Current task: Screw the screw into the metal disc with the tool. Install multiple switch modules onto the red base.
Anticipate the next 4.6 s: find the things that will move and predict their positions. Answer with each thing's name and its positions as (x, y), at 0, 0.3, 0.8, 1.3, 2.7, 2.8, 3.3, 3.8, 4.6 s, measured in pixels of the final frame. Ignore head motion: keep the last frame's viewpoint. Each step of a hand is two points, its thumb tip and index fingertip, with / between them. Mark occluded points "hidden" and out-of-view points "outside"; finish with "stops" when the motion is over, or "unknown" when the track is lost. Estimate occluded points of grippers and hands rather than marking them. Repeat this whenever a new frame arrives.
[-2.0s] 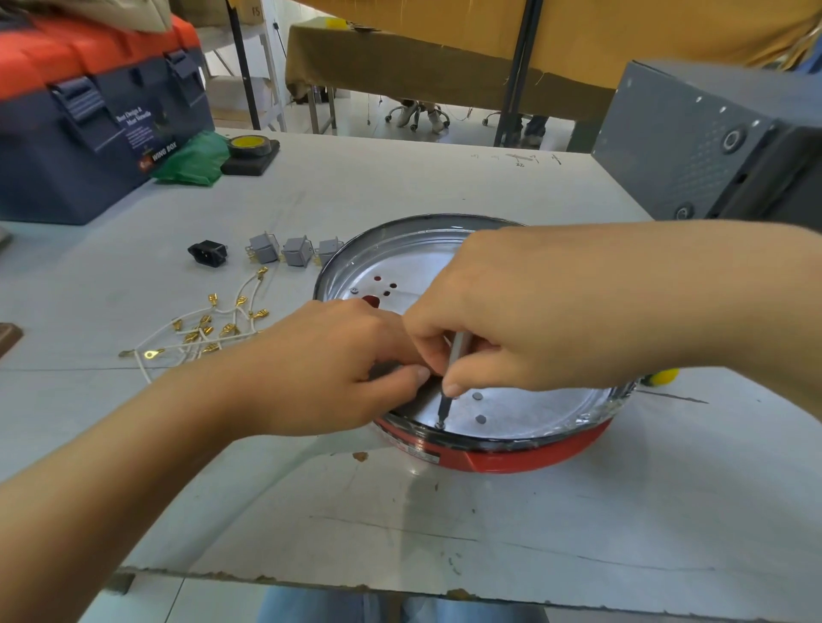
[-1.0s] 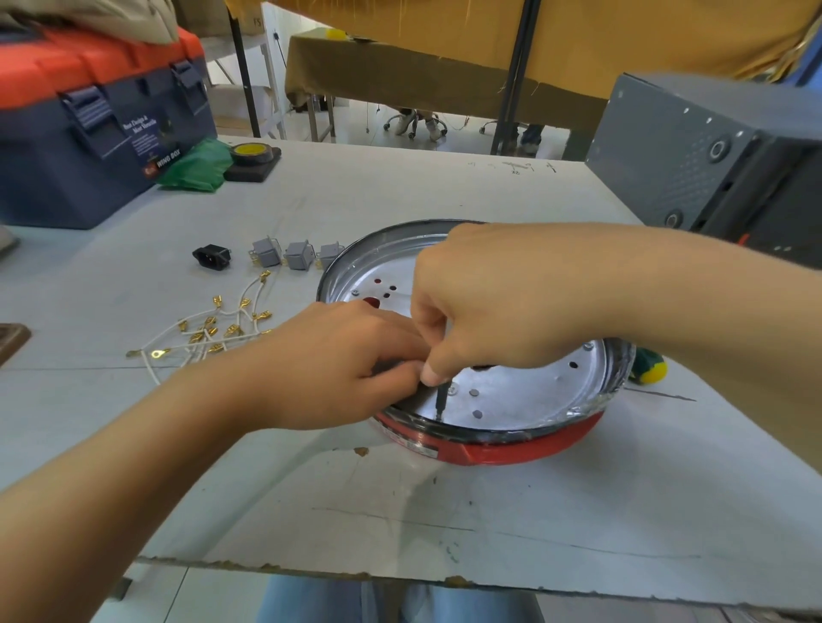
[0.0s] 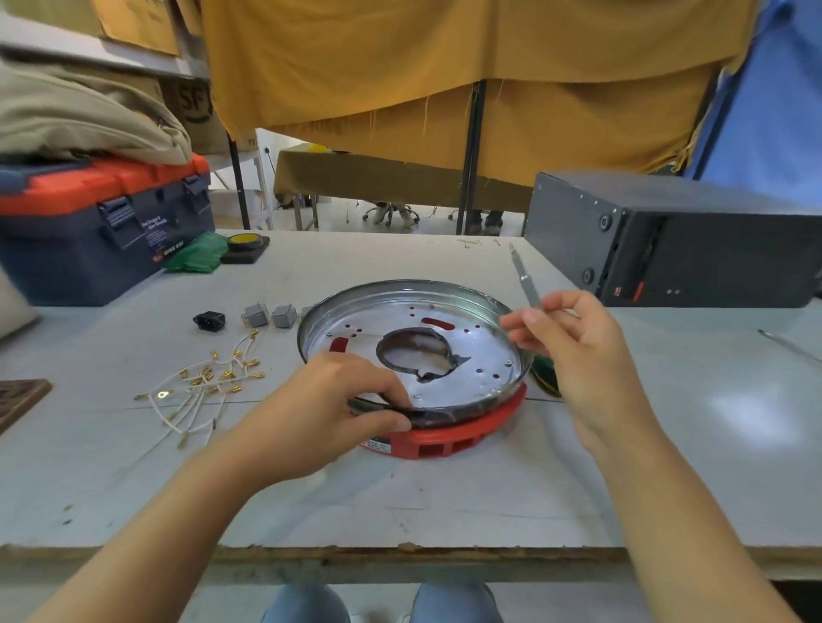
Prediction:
red round base with metal disc: (415, 364) (421, 326) (396, 285) (399, 342) (400, 428) (392, 416) (394, 373) (392, 369) (402, 367)
slim metal screwdriver tool: (528, 285) (585, 275) (557, 267) (521, 277) (421, 278) (439, 262) (468, 289) (495, 322) hidden
left hand: (412, 419)/(414, 409) (402, 327)/(400, 334) (288, 219)/(321, 237) (297, 289)/(319, 296) (343, 340)/(345, 342) (330, 330)/(330, 334) (302, 315)/(326, 292) (304, 319)/(318, 299) (317, 312)/(327, 299)
right hand: (531, 306)/(536, 304) (559, 293)/(545, 286) (519, 283)/(515, 275) (495, 299)/(501, 305) (403, 294)/(409, 306) (424, 275)/(426, 288) (456, 303)/(456, 298) (502, 326)/(498, 326) (465, 292)/(462, 286)

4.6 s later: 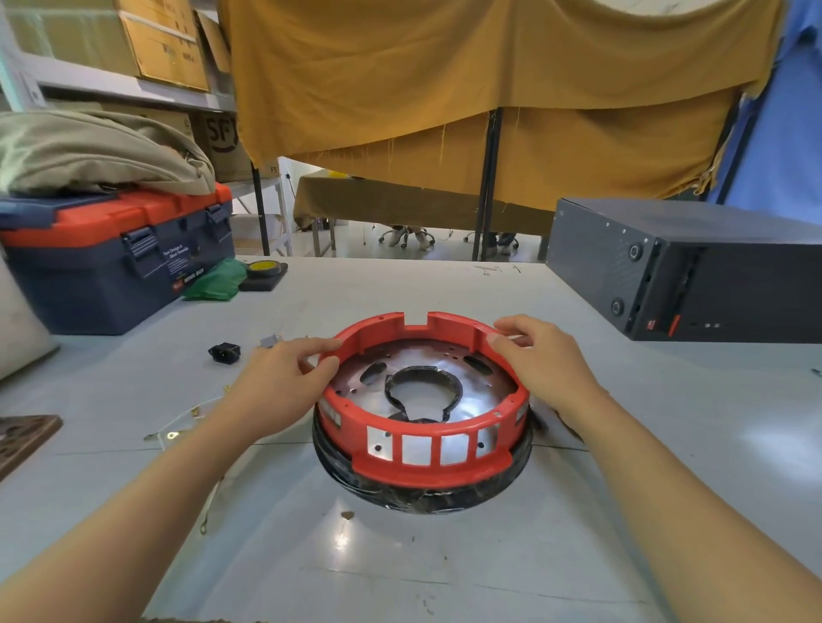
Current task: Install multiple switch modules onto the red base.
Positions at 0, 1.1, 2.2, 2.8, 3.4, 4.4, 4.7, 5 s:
red round base with metal disc: (423, 409) (426, 411) (426, 399) (416, 388) (423, 382) stops
gray switch module: hidden (275, 324) (371, 324) (362, 343) (383, 412) (392, 416) stops
left hand: (334, 349)/(345, 334) (290, 327)/(287, 310) (380, 347)/(387, 313) (375, 350)/(379, 307) (389, 419)/(397, 390) (399, 430)/(401, 409) (398, 421)/(402, 402) (404, 422)/(400, 399)
right hand: (490, 329)/(487, 321) (451, 331)/(450, 322) (463, 316)/(464, 324) (393, 415)/(383, 404) (404, 426)/(404, 400) (398, 428)/(405, 405) (398, 447)/(409, 402) (388, 445)/(410, 401)

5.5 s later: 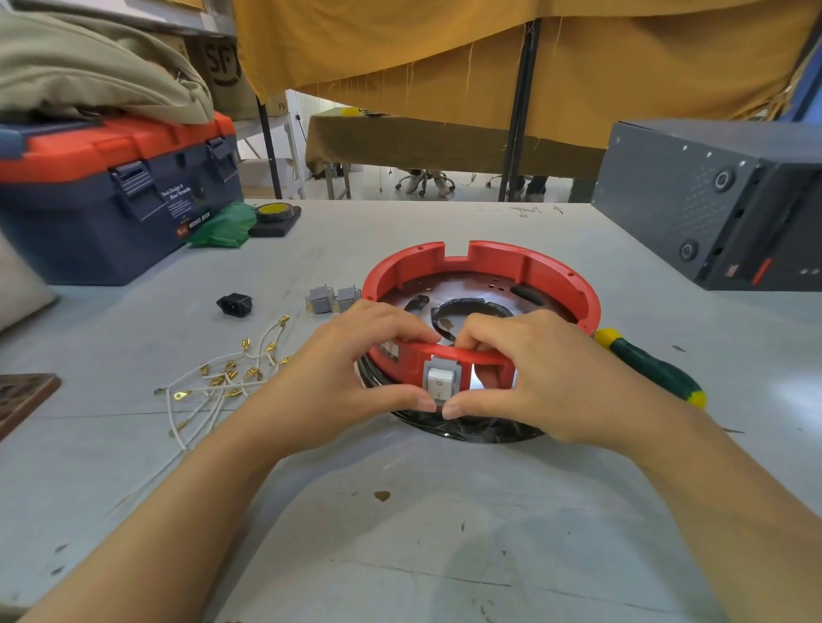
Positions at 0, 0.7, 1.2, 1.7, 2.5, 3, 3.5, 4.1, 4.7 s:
left hand: (440, 398)/(448, 336) (438, 388)/(447, 339) (437, 378)/(450, 337) (435, 360)/(448, 341) (437, 349)/(447, 345) (429, 352)/(445, 341) (430, 349)/(445, 338) (441, 382)/(443, 344) (439, 362)/(446, 341)
right hand: (436, 405)/(457, 367) (440, 392)/(459, 373) (442, 393)/(454, 370) (451, 376)/(451, 382) (449, 371)/(451, 371) (448, 362)/(464, 376) (453, 356)/(465, 372) (436, 390)/(470, 373) (456, 358)/(464, 372)

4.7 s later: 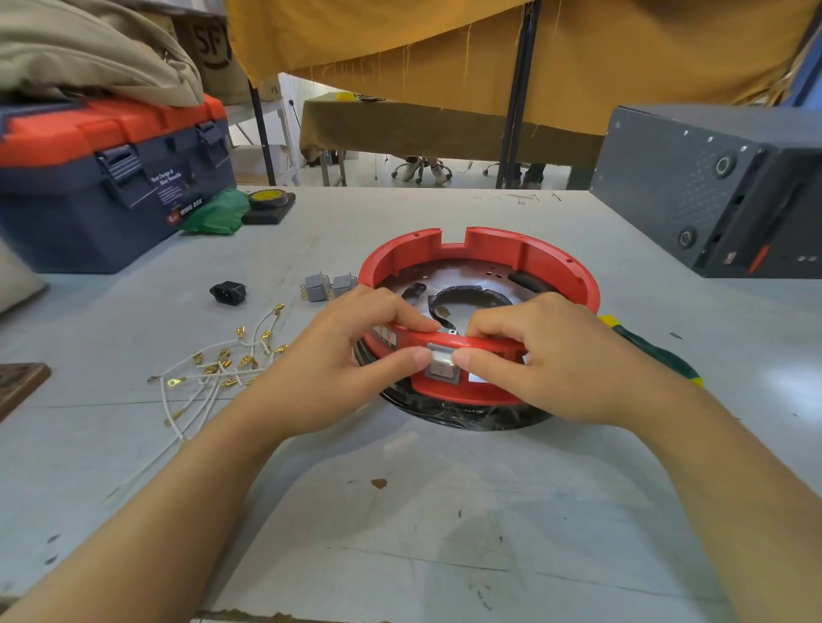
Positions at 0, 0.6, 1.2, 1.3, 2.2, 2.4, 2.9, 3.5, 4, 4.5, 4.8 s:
red round base with metal disc: (477, 328) (476, 327) (467, 317) (467, 315) (466, 311) (464, 311) (466, 315) (468, 314) stops
gray switch module: (443, 364) (443, 366) (429, 349) stops
gray switch module: (316, 288) (316, 288) (316, 288) (316, 288) (331, 277) (348, 280) (384, 315) (465, 360) (469, 368) (467, 360) (464, 358)
left hand: (436, 349)/(443, 328) (437, 338)/(445, 330) (305, 294)/(313, 272) (307, 304)/(311, 268) (348, 294)/(340, 255) (361, 294)/(362, 266) (387, 328)/(398, 288) (464, 376)/(474, 333) (459, 388)/(475, 351) (463, 378)/(467, 346) (458, 382)/(457, 356)
right hand: (454, 346)/(461, 359) (455, 346)/(463, 364) (476, 343)/(474, 352) (474, 341)/(476, 352) (468, 340)/(469, 349) (467, 339)/(468, 345) (466, 319)/(466, 321) (462, 379)/(474, 346) (469, 386)/(485, 325) (467, 379)/(482, 325) (466, 381)/(473, 322)

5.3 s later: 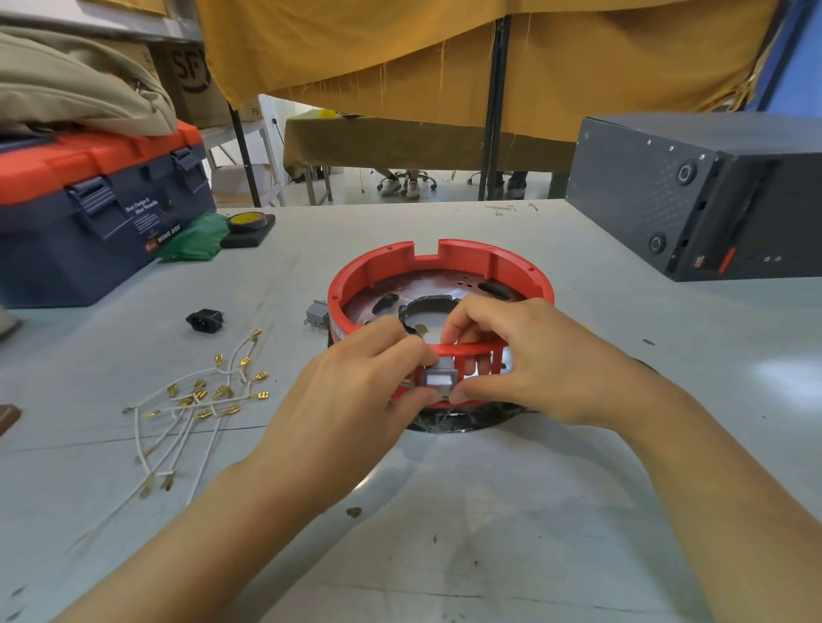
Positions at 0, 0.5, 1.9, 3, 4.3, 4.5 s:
left hand: (431, 391)/(429, 368) (439, 393)/(437, 344) (430, 362)/(437, 339) (426, 351)/(440, 341) stops
right hand: (436, 396)/(441, 350) (439, 390)/(450, 349) (444, 372)/(448, 349) (444, 360)/(446, 353) (446, 351)/(459, 357) (447, 352)/(459, 357)

